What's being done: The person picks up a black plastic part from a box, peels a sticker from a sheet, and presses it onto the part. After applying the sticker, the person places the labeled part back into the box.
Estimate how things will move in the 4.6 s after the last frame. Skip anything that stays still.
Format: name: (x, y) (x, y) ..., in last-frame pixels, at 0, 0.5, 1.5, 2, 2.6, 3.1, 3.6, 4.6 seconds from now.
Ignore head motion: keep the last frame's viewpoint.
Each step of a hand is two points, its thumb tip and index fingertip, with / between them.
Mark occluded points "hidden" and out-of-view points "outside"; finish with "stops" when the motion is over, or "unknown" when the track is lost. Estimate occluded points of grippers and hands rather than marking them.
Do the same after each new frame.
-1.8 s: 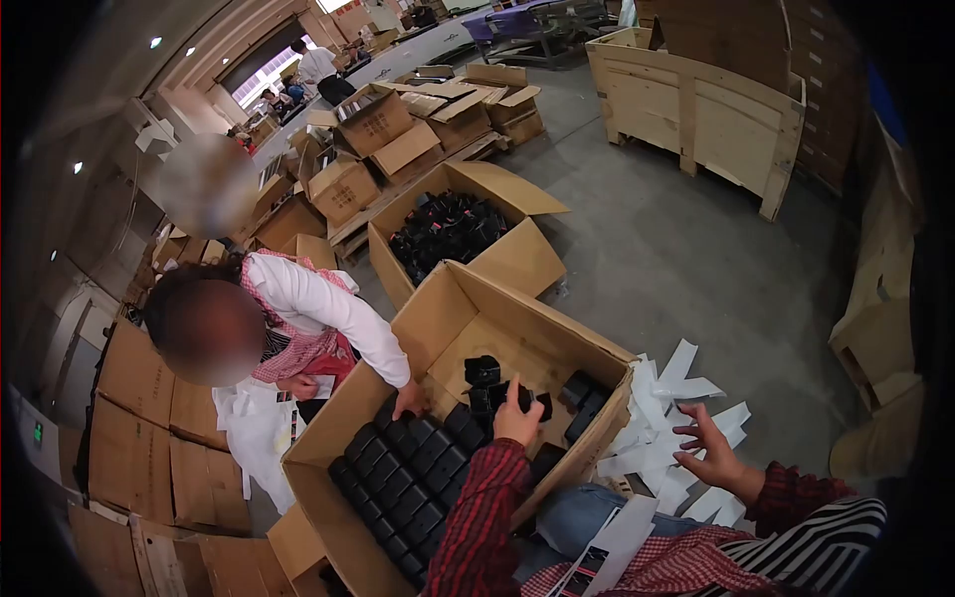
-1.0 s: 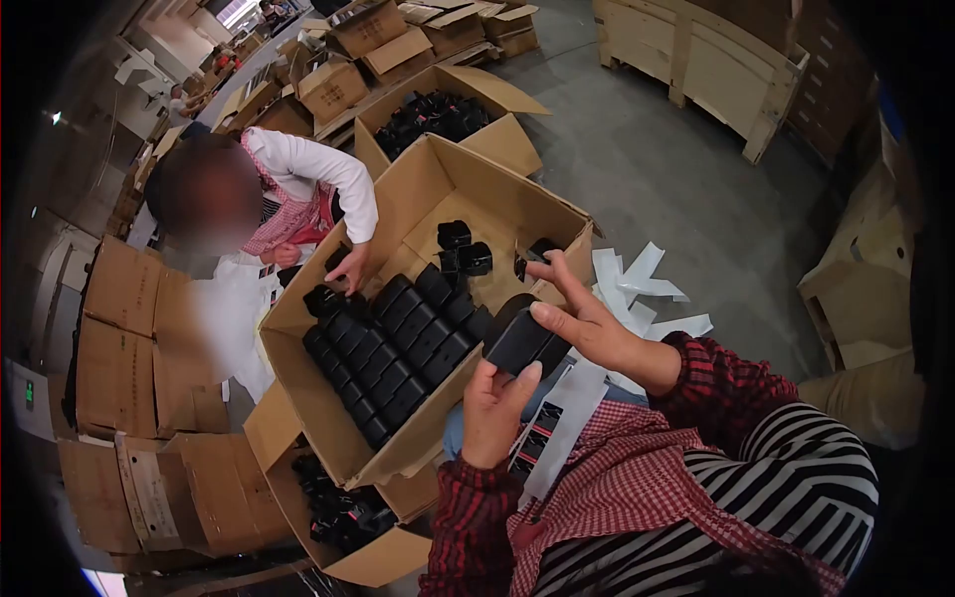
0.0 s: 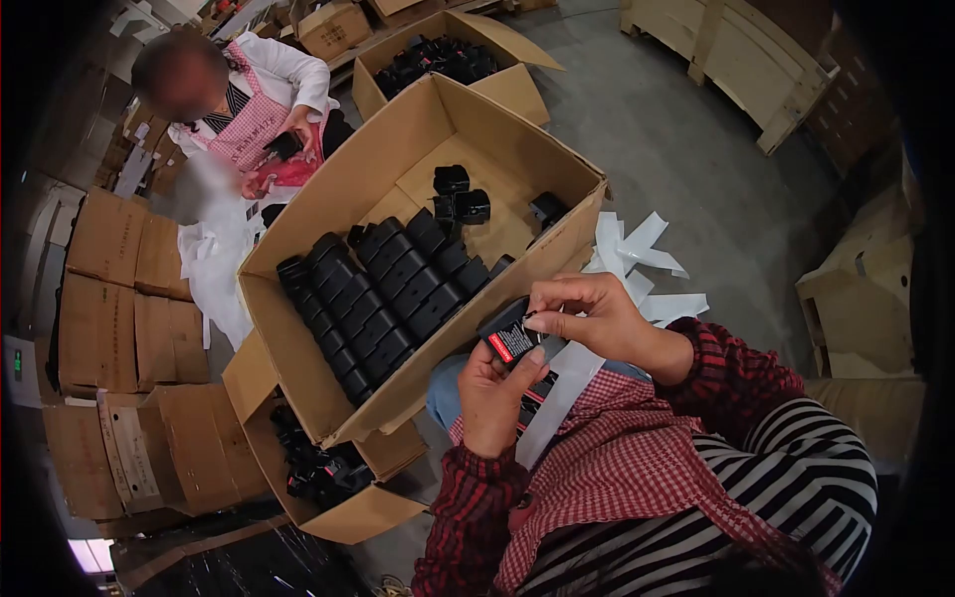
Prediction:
right hand: (536, 323)/(538, 320) (534, 324)/(537, 317) (543, 322)/(539, 305) (537, 325)/(537, 314) (539, 324)/(538, 309) (540, 325)/(540, 310) (543, 326)/(541, 306) (523, 322)/(517, 276)

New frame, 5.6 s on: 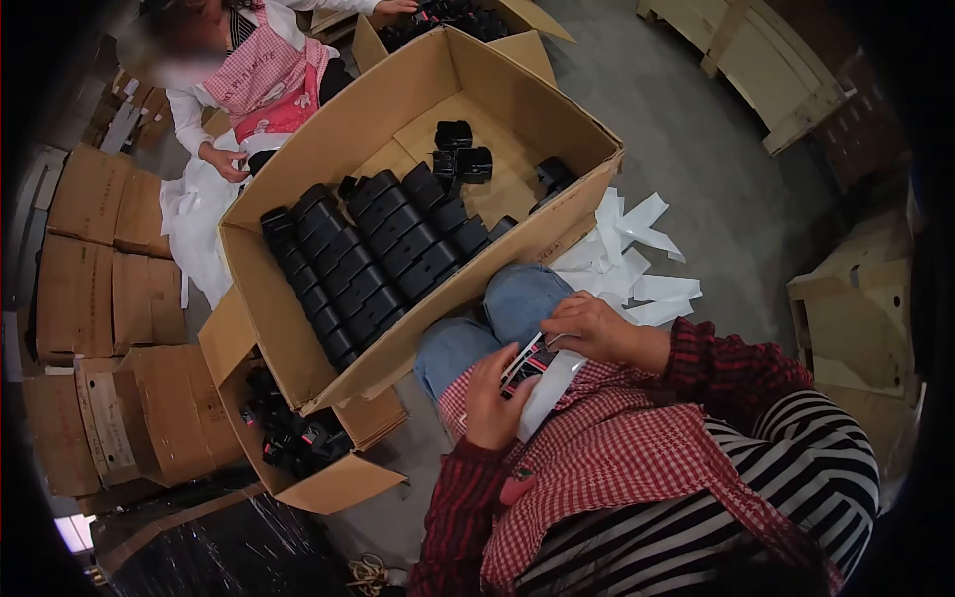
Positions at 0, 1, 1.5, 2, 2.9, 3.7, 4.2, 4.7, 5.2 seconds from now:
black plastic part: (552, 173) (552, 173) (552, 173) (552, 173) (539, 143) (484, 311) (489, 310) (499, 313) (507, 311)
black and red sticker: hidden hidden (560, 318) (602, 211) (612, 88) (505, 318) (503, 288) (507, 284) (490, 305)
white sticker sheet strip: (540, 381) (561, 382) (556, 367) (543, 372) stops
left hand: (527, 378)/(507, 350) (562, 357)/(563, 336) (546, 329)/(559, 321) (525, 225)/(514, 218) (489, 125)/(515, 140) (502, 323)/(487, 292) (501, 324)/(484, 292) (429, 306)/(472, 283) (512, 337)/(503, 293)
right hand: (558, 349)/(544, 328) (576, 338)/(567, 328) (586, 303)/(582, 295) (624, 247)/(629, 205) (624, 175)/(644, 106) (525, 326)/(504, 262) (540, 268)/(538, 253) (541, 263)/(532, 241) (523, 291)/(518, 279)

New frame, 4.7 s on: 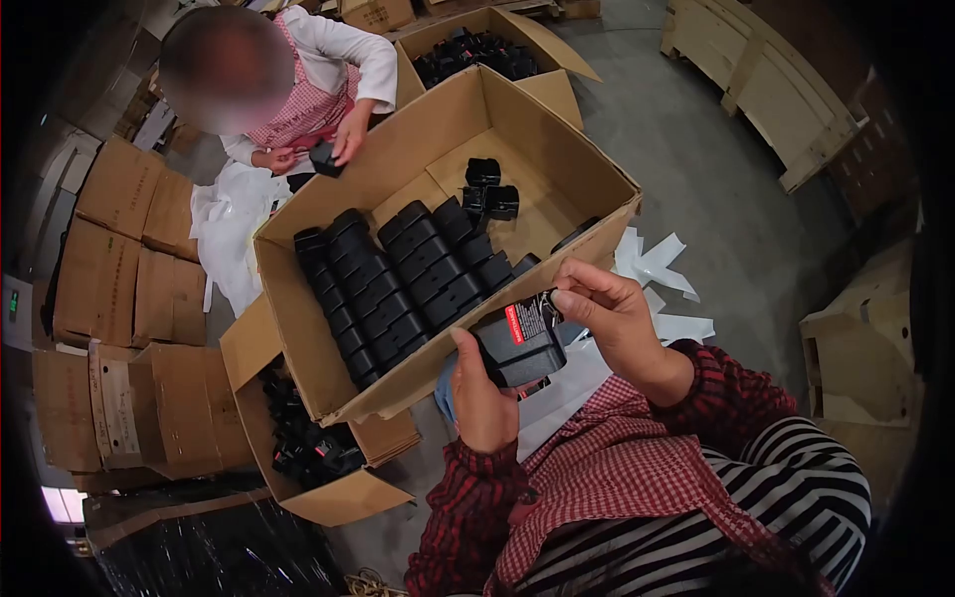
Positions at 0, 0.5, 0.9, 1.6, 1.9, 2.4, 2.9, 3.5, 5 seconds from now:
black plastic part: (519, 343) (527, 342) (528, 340) (530, 340) (530, 340) (531, 337) (537, 339) (539, 344) (533, 336)
black and red sticker: (528, 318) (512, 336) (509, 344) (510, 342) (511, 342) (513, 341) (520, 342) stops
left hand: (457, 333)/(497, 316) (529, 365)/(524, 326) (527, 366)/(526, 330) unknown
right hand: (559, 301)/(552, 281) (542, 325)/(538, 314) (537, 329)/(534, 317) (535, 325)/(539, 323) (534, 328)/(538, 323) (536, 330)/(536, 318) (546, 332)/(540, 320) (547, 333)/(543, 321) (557, 344)/(549, 339)

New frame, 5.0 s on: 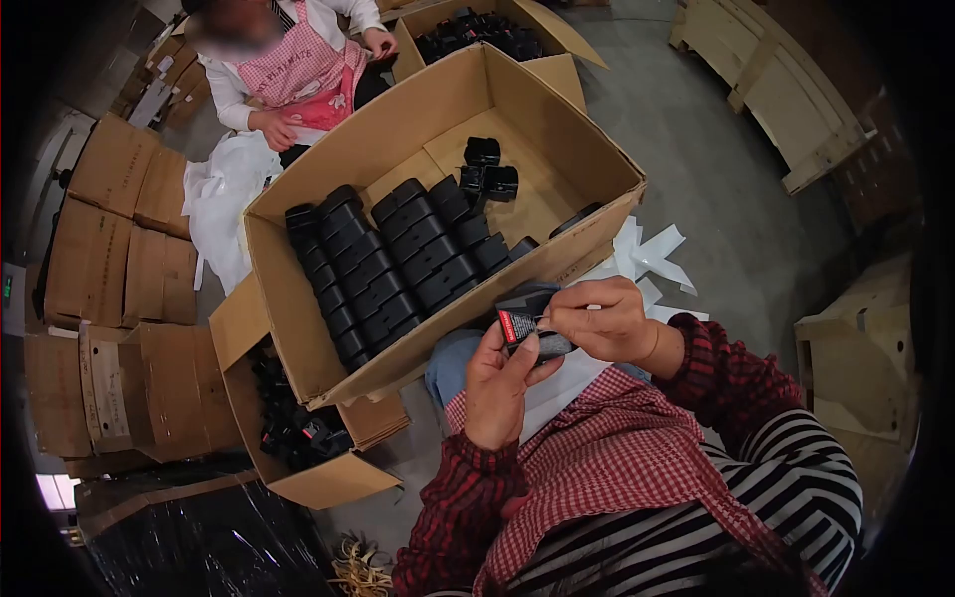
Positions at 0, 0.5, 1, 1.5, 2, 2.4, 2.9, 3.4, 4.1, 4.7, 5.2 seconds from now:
black plastic part: (533, 324) (513, 315) (515, 325) (514, 330) (502, 328) (507, 336) (515, 335) (514, 337) stops
black and red sticker: (518, 324) (501, 315) (501, 319) (497, 335) (494, 310) (502, 338) stops
left hand: (529, 339)/(533, 316) (514, 332)/(510, 303) (510, 335)/(512, 311) (506, 341)/(513, 322) (501, 337)/(494, 318) (519, 360)/(505, 323) (524, 357)/(506, 320) (525, 358)/(506, 321) (524, 357)/(506, 323) (524, 357)/(506, 323) (501, 341)/(508, 321)
right hand: (557, 333)/(549, 327) (531, 313)/(530, 253) (529, 313)/(524, 285) (537, 344)/(523, 342) (527, 301)/(513, 283) (525, 319)/(525, 305) stops

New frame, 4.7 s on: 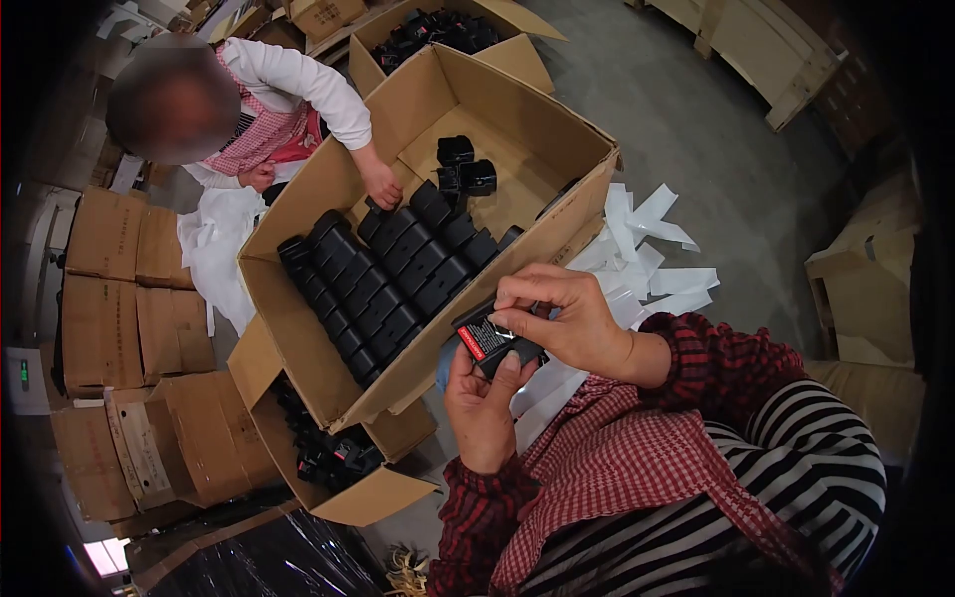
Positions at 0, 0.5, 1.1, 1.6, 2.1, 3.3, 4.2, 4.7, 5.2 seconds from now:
black plastic part: (497, 339) (499, 343) (505, 341) (501, 330) (500, 331) (480, 330) stops
left hand: (511, 355)/(489, 323) (484, 344)/(490, 322) (493, 346)/(502, 331) (490, 348)/(498, 331) (507, 356)/(490, 322) (488, 358)/(468, 329) stops
right hand: (503, 318)/(500, 300) (506, 321)/(501, 303) (513, 322)/(509, 307) (528, 338)/(522, 335) (514, 323)/(507, 307) (503, 316)/(497, 299) (494, 321)/(489, 302) stops

